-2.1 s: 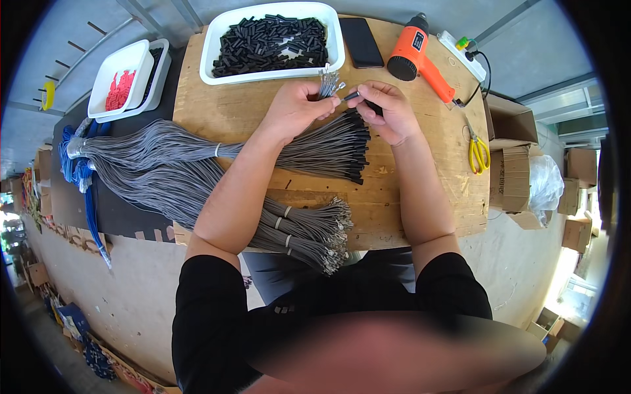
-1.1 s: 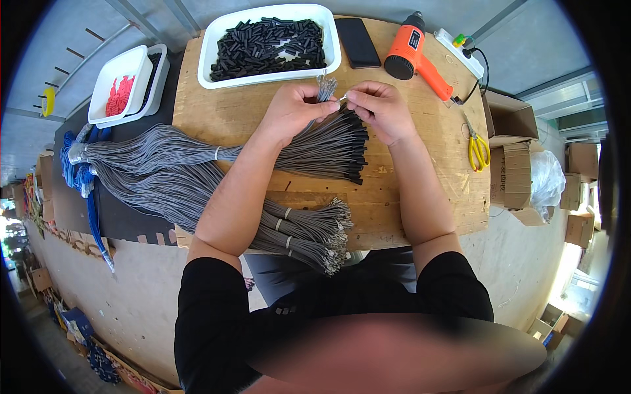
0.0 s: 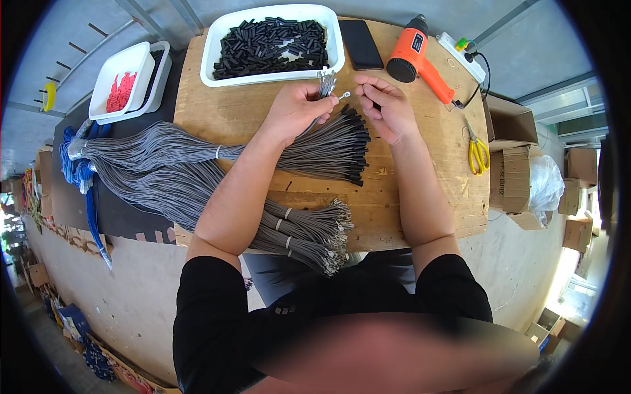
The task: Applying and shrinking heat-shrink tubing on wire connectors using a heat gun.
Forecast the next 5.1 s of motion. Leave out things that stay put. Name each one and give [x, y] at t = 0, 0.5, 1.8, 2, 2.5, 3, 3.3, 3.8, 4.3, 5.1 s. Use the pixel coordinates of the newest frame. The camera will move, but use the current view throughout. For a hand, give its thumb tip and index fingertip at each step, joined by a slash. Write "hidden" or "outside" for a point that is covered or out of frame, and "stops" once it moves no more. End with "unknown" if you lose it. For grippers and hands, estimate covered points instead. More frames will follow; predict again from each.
right hand: [368, 85]/[358, 78] [360, 93]/[355, 87] [357, 93]/[354, 88] [362, 89]/[358, 84] [364, 86]/[356, 91] [362, 90]/[354, 92] [361, 91]/[354, 93] [350, 95]/[347, 89] [351, 96]/[352, 94] [371, 85]/[364, 77]

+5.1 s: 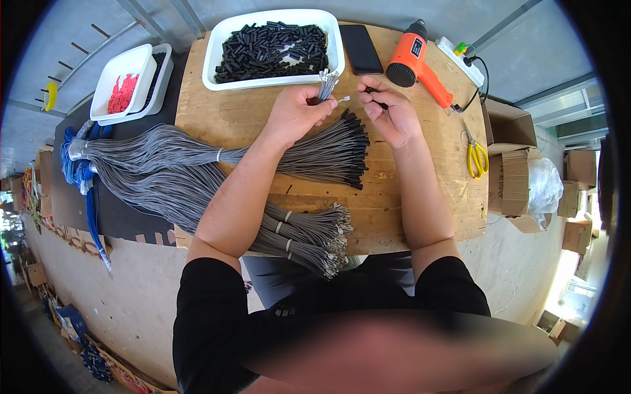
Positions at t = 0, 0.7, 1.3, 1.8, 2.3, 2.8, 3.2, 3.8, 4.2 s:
handful of black heat-shrink sleeves: [383, 104] [373, 108] [373, 112] [374, 107] [375, 102] [375, 112] [372, 114] hidden hidden
black heat-shrink sleeve: [369, 90] [359, 93] [353, 94] [351, 97] [348, 100] [354, 99] [350, 101] [349, 106] hidden
right hand: [370, 89]/[363, 81] [366, 87]/[354, 85] [359, 94]/[353, 88] [357, 96]/[351, 89] [354, 101]/[350, 93] [367, 87]/[354, 93] [360, 92]/[349, 97] [360, 91]/[355, 86] [351, 97]/[349, 93]

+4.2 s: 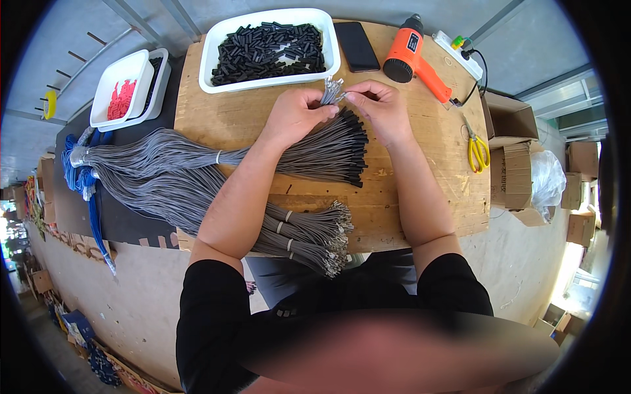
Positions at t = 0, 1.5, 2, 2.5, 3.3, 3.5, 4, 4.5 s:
right hand: [349, 95]/[347, 91] [357, 94]/[348, 82] [352, 97]/[347, 89] [353, 96]/[347, 88] [352, 97]/[347, 91] [359, 88]/[354, 87] [363, 86]/[352, 92] [356, 92]/[348, 97]

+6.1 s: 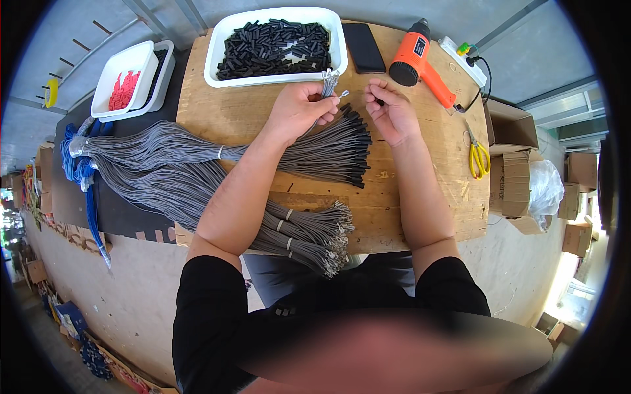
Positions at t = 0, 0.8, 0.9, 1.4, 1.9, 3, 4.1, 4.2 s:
black heat-shrink sleeve: hidden [366, 85] [364, 86] [354, 94] [353, 94] [356, 97] hidden hidden
right hand: [374, 88]/[369, 83] [369, 88]/[356, 81] [368, 89]/[356, 79] [358, 98]/[356, 89] [357, 98]/[354, 89] [365, 89]/[358, 90] [373, 84]/[367, 86] [371, 85]/[365, 87]

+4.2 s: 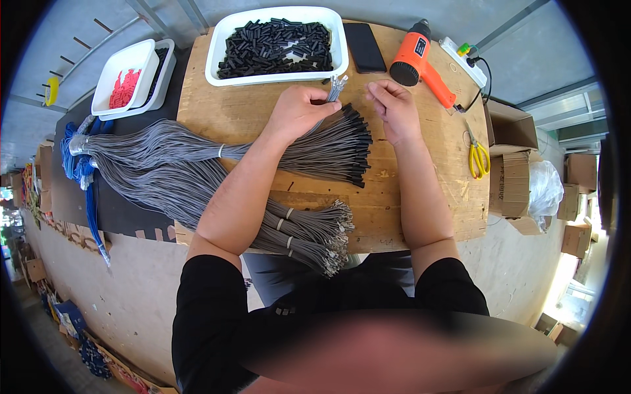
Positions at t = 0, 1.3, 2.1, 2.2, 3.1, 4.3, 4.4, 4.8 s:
handful of black heat-shrink sleeves: hidden [384, 105] hidden hidden hidden [382, 114] [382, 114] [379, 119]
black heat-shrink sleeve: hidden [365, 84] hidden hidden [356, 95] [361, 97] [361, 98] [355, 103]
right hand: [373, 85]/[367, 87] [373, 86]/[367, 82] [361, 99]/[356, 92] [360, 98]/[355, 91] [361, 99]/[358, 90] [373, 91]/[363, 90] [373, 90]/[362, 93] [366, 94]/[359, 97]

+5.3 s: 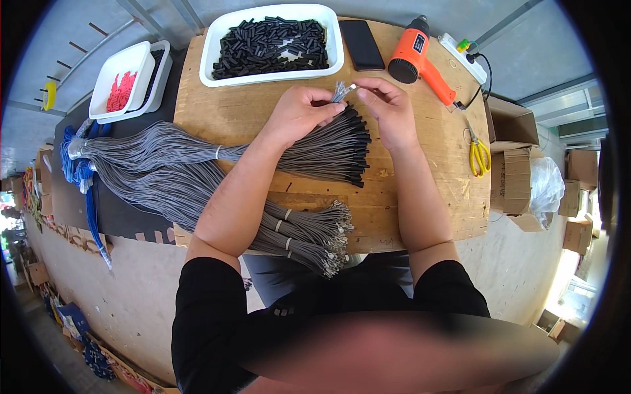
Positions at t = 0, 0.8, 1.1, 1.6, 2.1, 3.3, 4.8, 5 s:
bunch of grey wires with metal terminals: [340, 94] [334, 87] [332, 85] [332, 84] [332, 82] [334, 88] [340, 93] [337, 89]
black heat-shrink sleeve: hidden hidden [370, 89] [364, 90] [357, 91] [351, 99] hidden hidden
right hand: [362, 91]/[358, 83] [380, 88]/[374, 80] [376, 88]/[370, 82] [367, 87]/[368, 89] [362, 95]/[354, 85] [358, 98]/[353, 90] [358, 90]/[356, 84] [355, 95]/[354, 91]

